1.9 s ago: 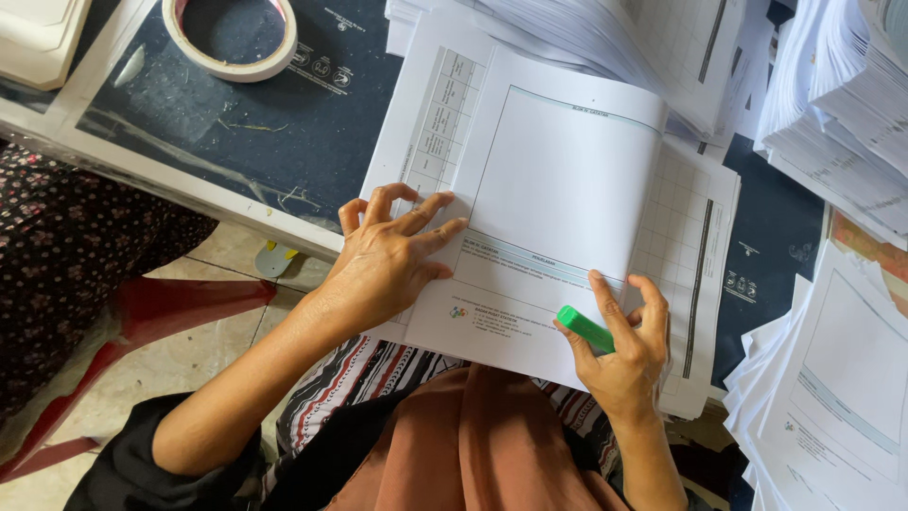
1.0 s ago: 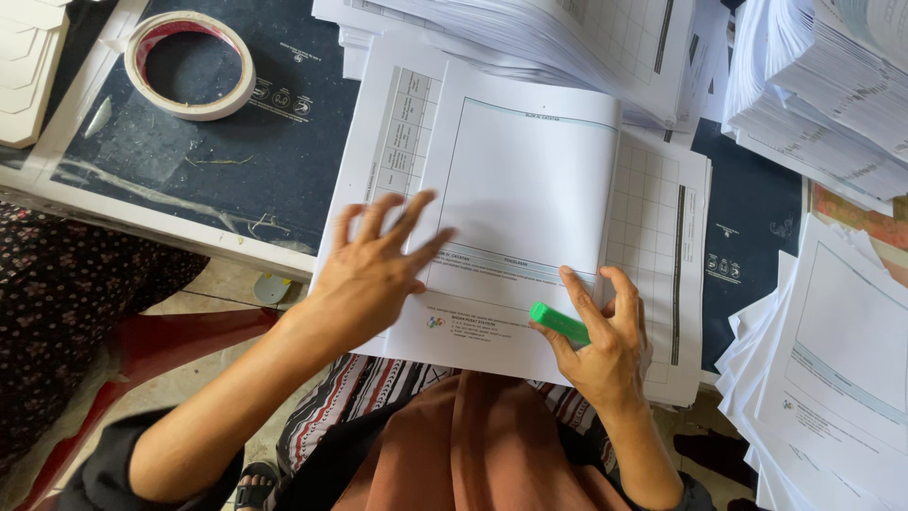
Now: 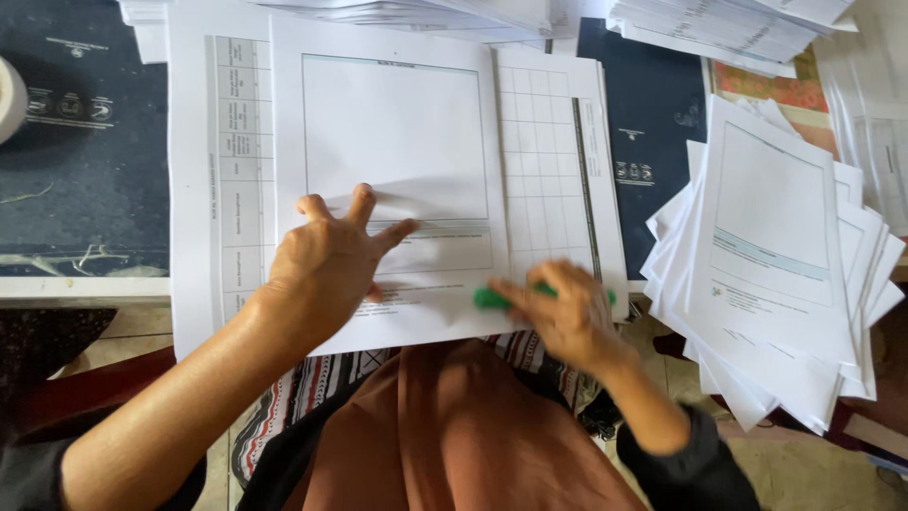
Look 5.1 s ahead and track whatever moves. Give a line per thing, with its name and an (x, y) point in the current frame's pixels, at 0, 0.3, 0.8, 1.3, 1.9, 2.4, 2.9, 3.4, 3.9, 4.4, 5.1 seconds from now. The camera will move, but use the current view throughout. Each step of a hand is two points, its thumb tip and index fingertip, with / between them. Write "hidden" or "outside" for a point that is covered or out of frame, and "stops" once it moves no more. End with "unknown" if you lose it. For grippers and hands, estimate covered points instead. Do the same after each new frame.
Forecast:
green plastic folding tool: (539, 297) (532, 324) (889, 435) (803, 394) (694, 341) (626, 383) (619, 374) (685, 313) (523, 324) (483, 273) (475, 268)
printed paper form: (390, 185) (384, 187) (842, 230) (804, 225) (757, 219) stops
printed paper form: (546, 177) (546, 177) (546, 177) (546, 177) (408, 210) (421, 242) (430, 253) (485, 187) (461, 145) (419, 168) (406, 176)
left hand: (371, 305)/(402, 237) (373, 308)/(405, 239) (494, 346)/(501, 251) (453, 355)/(451, 335) (466, 332)/(437, 332) (472, 433)/(515, 370) (417, 407)/(478, 363) (490, 358)/(516, 293) (376, 250)/(348, 159) (311, 291)/(297, 227) (304, 281)/(379, 243)
right hand: (512, 310)/(497, 289) (503, 326)/(508, 340) outside unknown

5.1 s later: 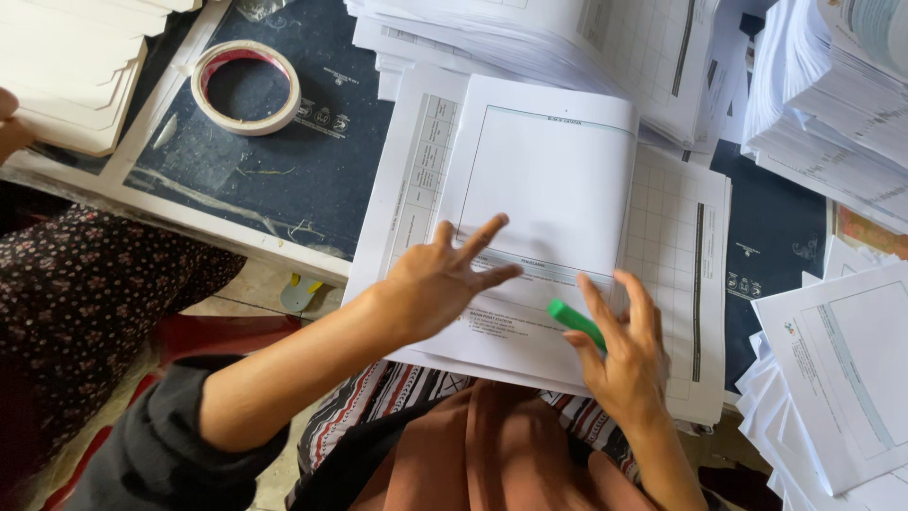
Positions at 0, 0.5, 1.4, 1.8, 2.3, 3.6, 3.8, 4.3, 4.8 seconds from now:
green plastic folding tool: (582, 325) (628, 149) (728, 199) stops
printed paper form: (532, 227) (519, 236) (565, 249) outside outside hidden hidden hidden hidden
stack of folded paper forms: (823, 419) (823, 419) (823, 419) (823, 419) (860, 414) (734, 192) (760, 188) (769, 245) (746, 200)
left hand: (441, 291)/(510, 278) (449, 300)/(522, 285) (613, 364)/(657, 349) (766, 360)/(803, 329) (807, 332)/(816, 286) (563, 159)/outside (640, 145)/outside (689, 172)/(665, 175) (626, 158)/(629, 65)
right hand: (565, 341)/(584, 289) (624, 169)/(620, 139) (725, 334)/(676, 321) outside outside (905, 314)/outside outside outside (895, 325)/outside

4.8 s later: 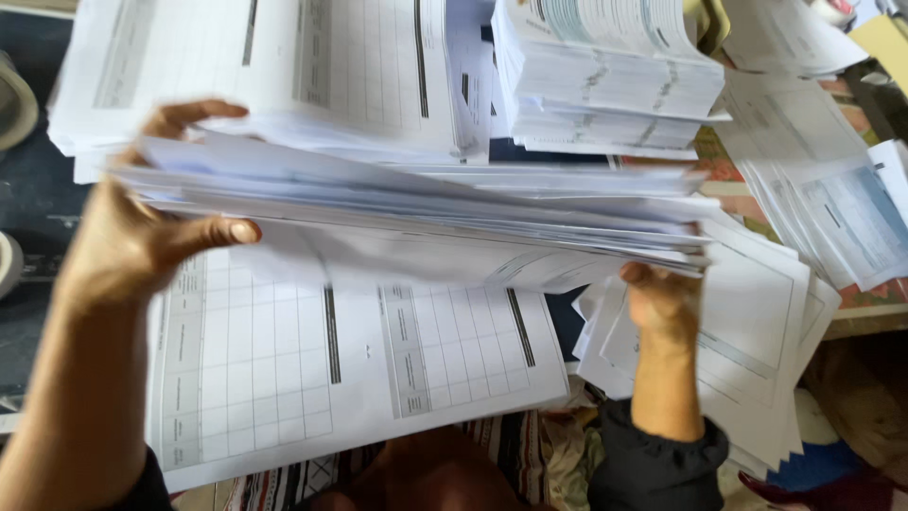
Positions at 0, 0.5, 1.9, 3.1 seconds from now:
stack of folded paper forms: (426, 220) (434, 196) (367, 307) (368, 323)
left hand: (243, 239)/(222, 155) (285, 244)/(241, 147) (511, 367)/(481, 280) (312, 272)/(270, 222)
right hand: (627, 269)/(670, 213) (579, 268)/(595, 272) (471, 363)/(479, 346) (399, 305)/(430, 214)

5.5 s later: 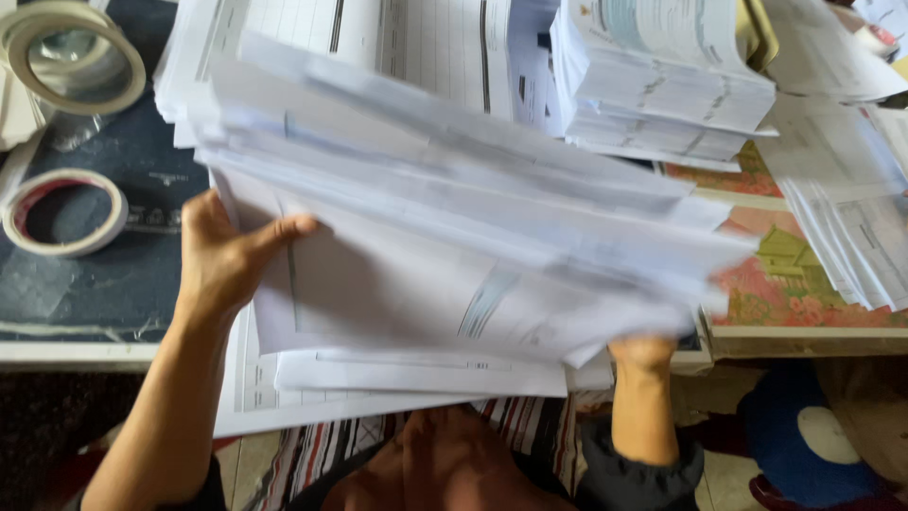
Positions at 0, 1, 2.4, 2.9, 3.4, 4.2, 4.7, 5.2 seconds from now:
stack of folded paper forms: (454, 227) (440, 191) (438, 212) (440, 200) (461, 320) (418, 319) (401, 303) (422, 316)
left hand: (335, 230)/(295, 211) (279, 226)/(170, 65) (274, 269)/(287, 178) (346, 255)/(294, 258) (429, 164)/(301, 43) (563, 159)/(528, 86) (468, 238)/(428, 162) (332, 230)/(277, 210)
right hand: (676, 286)/(703, 290) (589, 288)/(628, 244) (617, 296)/(630, 174) (554, 291)/(597, 292) (526, 308)/(530, 288) (513, 309)/(529, 295) (538, 299)/(557, 292) (532, 246)/(535, 245)

